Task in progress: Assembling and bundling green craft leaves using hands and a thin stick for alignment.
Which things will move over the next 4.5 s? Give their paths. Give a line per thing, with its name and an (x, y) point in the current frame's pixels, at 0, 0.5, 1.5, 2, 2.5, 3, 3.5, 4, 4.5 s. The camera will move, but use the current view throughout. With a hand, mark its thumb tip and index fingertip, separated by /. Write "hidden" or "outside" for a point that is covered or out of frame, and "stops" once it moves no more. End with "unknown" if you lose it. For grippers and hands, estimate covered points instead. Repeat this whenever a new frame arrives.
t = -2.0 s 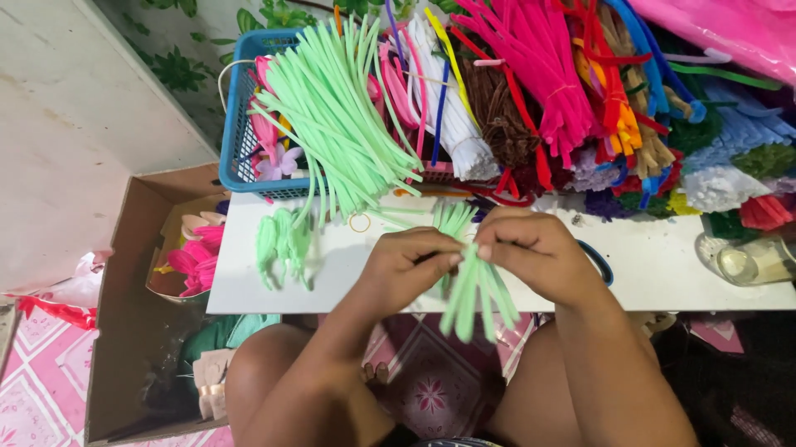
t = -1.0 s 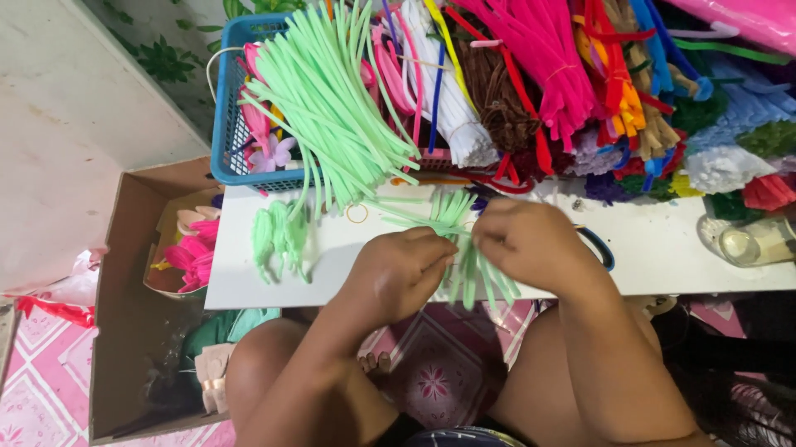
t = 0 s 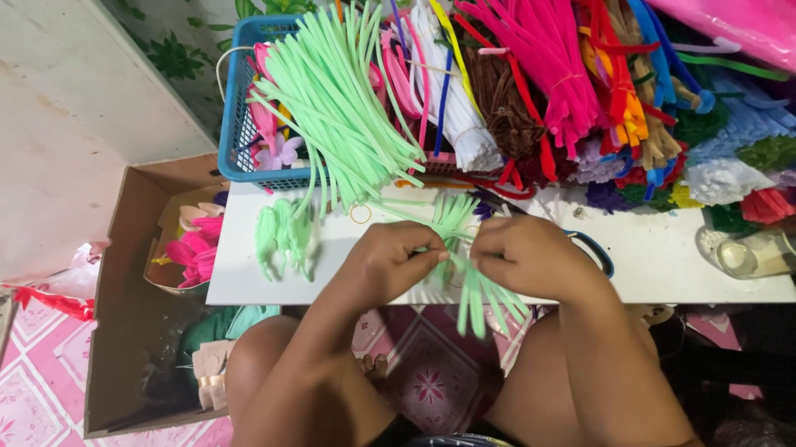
green pipe cleaner leaf: (480, 288) (494, 302) (486, 287) (458, 244) (455, 273) (454, 276) (432, 262) (381, 225) (432, 241)
thin wooden stick: hidden (438, 289) (416, 233) (404, 204) (384, 225) (396, 241) (386, 221) (486, 195) hidden
left hand: (438, 255)/(443, 259) (442, 253)/(447, 258) (449, 259)/(449, 271) (438, 230)/(441, 234) (434, 241)/(435, 231) (446, 248)/(446, 236) (427, 235)/(429, 225) (364, 209)/(364, 195) (428, 234)/(435, 232)
right hand: (484, 261)/(484, 265) (490, 268)/(485, 273) (489, 256)/(485, 265) (475, 226)/(468, 227) (483, 244)/(470, 244) (483, 250)/(470, 252) (476, 242)/(468, 229) (509, 218)/(505, 207) (449, 243)/(455, 248)

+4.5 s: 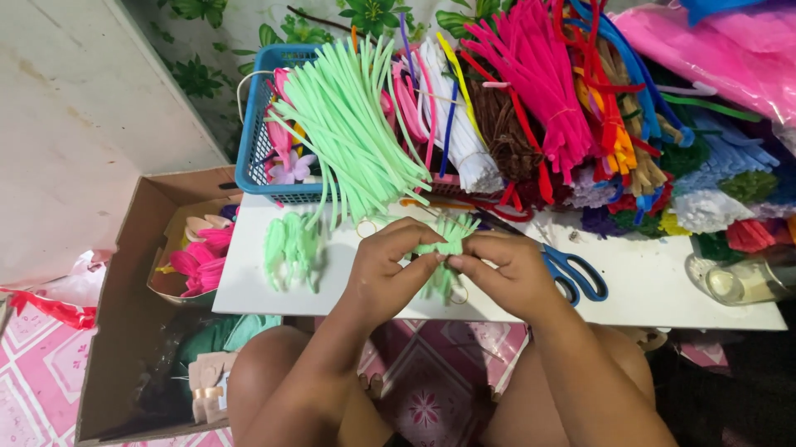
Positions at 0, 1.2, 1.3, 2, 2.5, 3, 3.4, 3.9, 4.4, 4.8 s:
green pipe cleaner leaf: (440, 257) (452, 262) (457, 262) (473, 262) (466, 250) (453, 252) (458, 255) (458, 252) (445, 260) (452, 293)
left hand: (437, 250)/(444, 248) (446, 258)/(446, 235) (440, 256)/(439, 239) (433, 248)/(444, 241) (421, 249)/(423, 237) (442, 269)/(436, 274) (443, 262)/(430, 275) (450, 262)/(437, 269) (472, 266)/(473, 285) (437, 277)/(437, 282)
right hand: (456, 260)/(462, 264) (470, 268)/(462, 229) (476, 263)/(466, 233) (496, 240)/(494, 242) (499, 238)/(500, 237) (471, 244)/(466, 247) (451, 286)/(461, 295) (436, 290)/(426, 288) (438, 298)/(447, 319) (466, 279)/(477, 285)

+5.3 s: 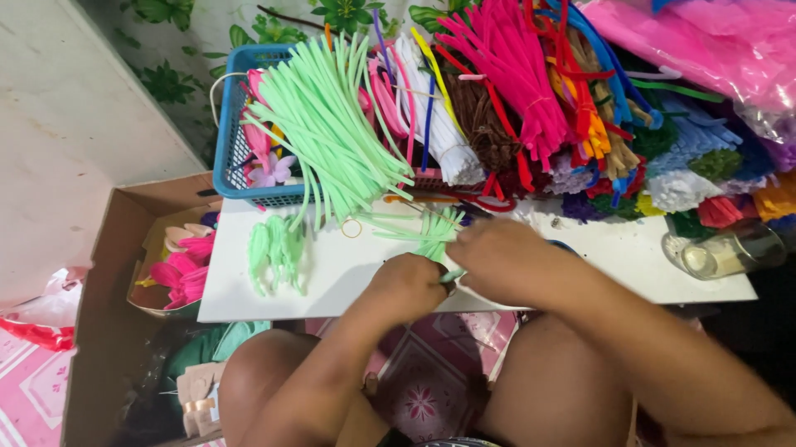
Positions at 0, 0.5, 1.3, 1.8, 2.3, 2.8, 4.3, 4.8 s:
green pipe cleaner leaf: (450, 274) (438, 314) (436, 319) (435, 308) (437, 305) (450, 294) (485, 265) (486, 284)
left hand: (437, 290)/(424, 299) (478, 303)/(468, 311) (474, 310)/(466, 320) (454, 286)/(453, 292) (456, 286)/(457, 295) (469, 280)/(474, 282) (462, 285)/(462, 289) (465, 290)/(456, 301)
right hand: (469, 275)/(465, 258) (479, 289)/(456, 274) (474, 298)/(464, 284) (466, 282)/(468, 280) (469, 277)/(471, 275) (498, 261)/(496, 256) (484, 270)/(487, 265) (472, 268)/(480, 268)

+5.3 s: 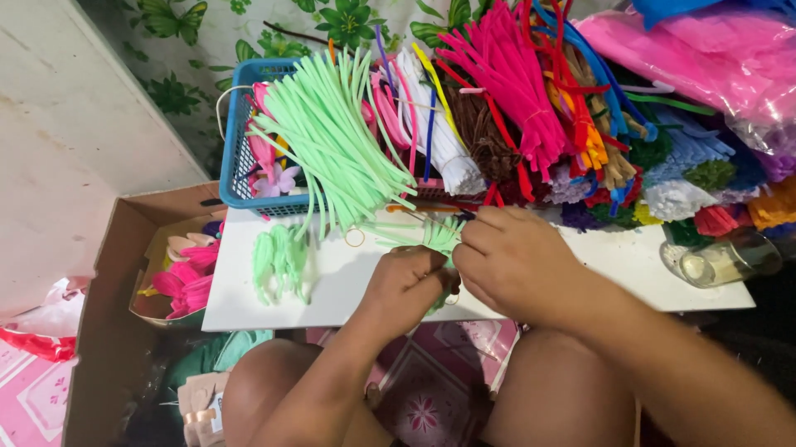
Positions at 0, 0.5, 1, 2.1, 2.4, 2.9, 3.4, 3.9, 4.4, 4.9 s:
green pipe cleaner leaf: (448, 267) (439, 239) (442, 261) (438, 280) (436, 296) (435, 281) (431, 263) (430, 251) (426, 255) (369, 225)
left hand: (448, 272)/(435, 291) (447, 253)/(427, 205) (442, 272)/(439, 281) (448, 274)/(449, 276) (450, 283)/(444, 288) (444, 268)/(439, 273) (430, 255)/(428, 257) (414, 242)/(416, 245) (414, 251)/(408, 254) (354, 236)/(352, 235)
right hand: (449, 261)/(471, 260) (474, 258)/(479, 254) (454, 246)/(452, 242) (465, 257)/(453, 254) (457, 271)/(450, 265) (458, 261)/(448, 252) (452, 255)/(450, 246) (437, 267)/(442, 270) (437, 269)/(441, 274) (407, 262)/(405, 255)

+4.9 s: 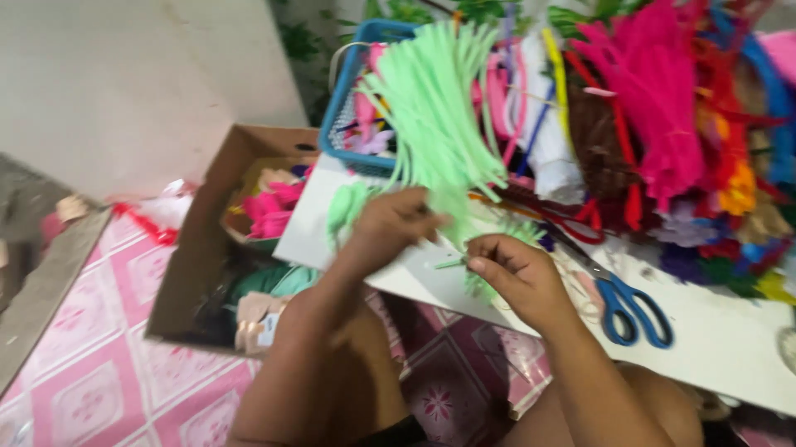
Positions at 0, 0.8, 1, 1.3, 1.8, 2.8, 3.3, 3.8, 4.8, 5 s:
green pipe cleaner leaf: (448, 214) (359, 223) hidden hidden hidden hidden hidden hidden hidden hidden
long green pipe cleaner: hidden hidden (474, 163) (516, 173) (535, 142) (489, 128) (430, 154) (439, 165) (458, 223) (450, 209)
left hand: (430, 220)/(428, 219) (374, 178)/(373, 170) (430, 164)/(438, 153) (494, 160)/(504, 152) (417, 96)/(441, 76) (492, 224)/(485, 224) (480, 222)/(472, 226) (484, 239)/(479, 235) (412, 184)/(425, 184) (442, 201)/(452, 194)
right hand: (476, 261)/(475, 254) (458, 174)/(470, 171) (483, 180)/(485, 179) (537, 197)/(538, 189) (634, 208)/(630, 197) (500, 235)/(501, 232) (495, 247)/(491, 237) (496, 252)/(493, 251) (512, 271)/(508, 270) (509, 257)/(508, 249)

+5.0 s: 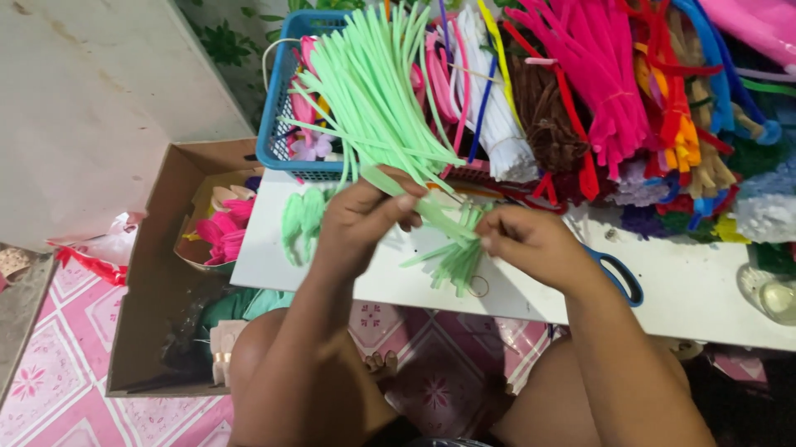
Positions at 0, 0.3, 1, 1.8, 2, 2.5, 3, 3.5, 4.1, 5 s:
long green pipe cleaner: (420, 204) (417, 205) (469, 228) (466, 234) (465, 231) (463, 250) (482, 290) (492, 263) (488, 207) (484, 228)
short green pipe cleaner piece: hidden (476, 222) (511, 257) (486, 243) (474, 232) (473, 254) (482, 290) (492, 263) (488, 207) (485, 222)
left hand: (408, 199)/(418, 190) (406, 196)/(417, 189) (467, 230)/(473, 220) (465, 227)/(468, 222) (468, 227)/(469, 223) (462, 241)/(461, 225) (478, 295)/(461, 296) (480, 261)/(476, 273) (485, 203)/(480, 214) (498, 222)/(499, 230)
right hand: (489, 244)/(487, 236) (487, 239)/(481, 229) (522, 265)/(519, 254) (505, 256)/(494, 247) (485, 254)/(476, 245) (495, 270)/(495, 280) (497, 296)/(505, 301) (503, 269)/(514, 276) (491, 221)/(493, 242) (489, 267)/(483, 267)

